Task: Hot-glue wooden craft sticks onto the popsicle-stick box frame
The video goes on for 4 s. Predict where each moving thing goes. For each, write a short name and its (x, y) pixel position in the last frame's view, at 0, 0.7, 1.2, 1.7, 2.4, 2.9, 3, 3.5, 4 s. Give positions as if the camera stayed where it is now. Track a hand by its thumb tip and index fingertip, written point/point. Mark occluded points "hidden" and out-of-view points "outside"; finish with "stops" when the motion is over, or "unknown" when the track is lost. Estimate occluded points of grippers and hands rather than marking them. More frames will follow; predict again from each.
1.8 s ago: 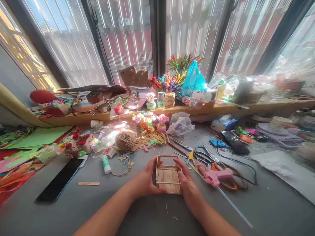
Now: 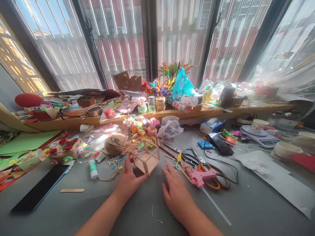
popsicle-stick box frame: (146, 158) (152, 164) (152, 162) (153, 163) (152, 162) (152, 162) (151, 162) (152, 162) (151, 160)
pink hot glue gun: (199, 176) (193, 175) (217, 171) (218, 173) (219, 176) (221, 165) (216, 161) stops
left hand: (146, 172)/(131, 152) (149, 177)/(139, 154) (149, 176)/(140, 155) (149, 176)/(139, 154) stops
right hand: (168, 185)/(162, 170) (214, 181)/(199, 172) (231, 175)/(221, 173) unknown

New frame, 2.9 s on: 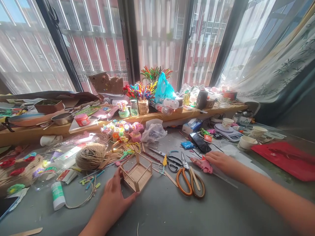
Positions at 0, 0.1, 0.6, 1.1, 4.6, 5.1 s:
pink hot glue gun: (203, 165) (198, 161) (197, 161) (202, 169) stops
flat black pouch: (200, 143) (200, 143) (200, 143) (200, 143) (209, 139) (230, 152)
right hand: (215, 163)/(203, 161) (210, 162)/(200, 161) (215, 164)/(202, 158) (192, 199)/(186, 183) (207, 141)/(207, 137) (160, 177)/(161, 170)

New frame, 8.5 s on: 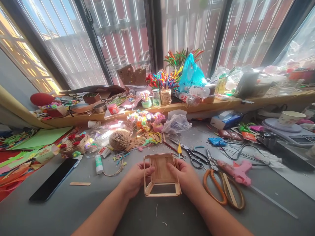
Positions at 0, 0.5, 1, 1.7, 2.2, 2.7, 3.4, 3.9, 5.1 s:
popsicle-stick box frame: (162, 174) (151, 166) (160, 159) (156, 164) (171, 178) (164, 183) (163, 183) (151, 164) (152, 158)
wooden craft stick: (175, 167) (179, 169) (183, 160) (176, 161) (177, 176) (174, 166) (174, 165) (174, 166) (155, 171)
left hand: (157, 168)/(154, 169) (150, 158)/(149, 157) (162, 159)/(166, 161) (149, 161)/(145, 161) (156, 172)/(148, 175) (154, 168)/(155, 166) (151, 168)/(151, 166) (144, 167)/(141, 165) (149, 176)/(148, 172)
right hand: (166, 162)/(164, 165) (175, 155)/(170, 159) (187, 151)/(175, 145) (169, 159)/(169, 153) (174, 155)/(168, 159) (168, 163)/(166, 156) (169, 167)/(166, 156) (174, 169)/(172, 166) (161, 167)/(162, 168)

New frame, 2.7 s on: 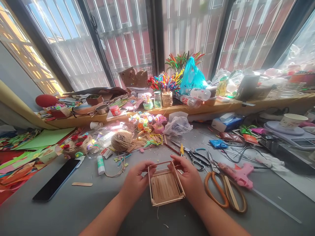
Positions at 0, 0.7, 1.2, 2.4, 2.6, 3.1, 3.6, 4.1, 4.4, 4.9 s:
popsicle-stick box frame: (165, 184) (164, 184) (153, 165) (153, 159) stops
wooden craft stick: (176, 168) (175, 166) (175, 167) (156, 173) (157, 173) (158, 175) (158, 174) (158, 171) (159, 172) (159, 174)
left hand: (155, 170)/(156, 167) (153, 170)/(153, 168) (145, 168)/(142, 166) (150, 177)/(149, 173) (151, 178)/(151, 175) (150, 177)/(151, 177) (150, 181)/(151, 173) (148, 177)/(151, 176) (148, 179)/(151, 178) (150, 179)/(151, 177)
right hand: (170, 165)/(168, 158) (170, 168)/(167, 158) (175, 171)/(173, 168) (162, 169)/(163, 170) (164, 168)/(164, 170) (165, 168)/(165, 170) (165, 167)/(167, 168) (169, 169)/(167, 171) (169, 169)/(168, 171) (168, 173)/(167, 175)

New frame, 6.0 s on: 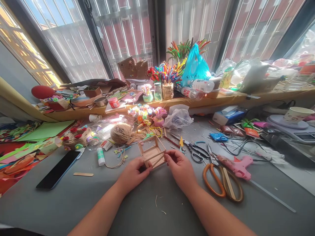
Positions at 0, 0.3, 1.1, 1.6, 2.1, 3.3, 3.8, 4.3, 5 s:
popsicle-stick box frame: (153, 153) (153, 153) (163, 167) (165, 161) (167, 157) stops
wooden craft stick: (158, 163) (158, 162) (164, 154) (169, 150) (174, 144) (167, 148) stops
left hand: (151, 168)/(151, 170) (151, 168)/(150, 170) (157, 166)/(150, 166) (163, 152)/(158, 154) (165, 141)/(165, 147) (163, 145)/(168, 141) (163, 144)/(167, 141) (164, 144)/(168, 141) (166, 145)/(168, 142)
right hand: (164, 153)/(164, 156) (164, 153)/(163, 155) (179, 151)/(173, 146) (175, 150)/(174, 152) (185, 148)/(183, 147) (177, 153)/(173, 151) (181, 155)/(173, 146) (175, 158)/(169, 146) (177, 155)/(171, 146)

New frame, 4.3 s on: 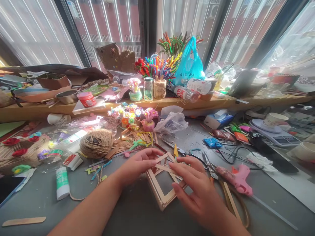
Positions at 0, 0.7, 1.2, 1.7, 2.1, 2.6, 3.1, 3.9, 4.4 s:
right hand: (176, 182)/(169, 167) (178, 178)/(171, 168) (179, 177)/(175, 171) (178, 177)/(173, 165) (177, 178)/(173, 169) (179, 176)/(173, 172) (176, 178)/(171, 178) (180, 177)/(173, 172) (181, 176)/(174, 170)

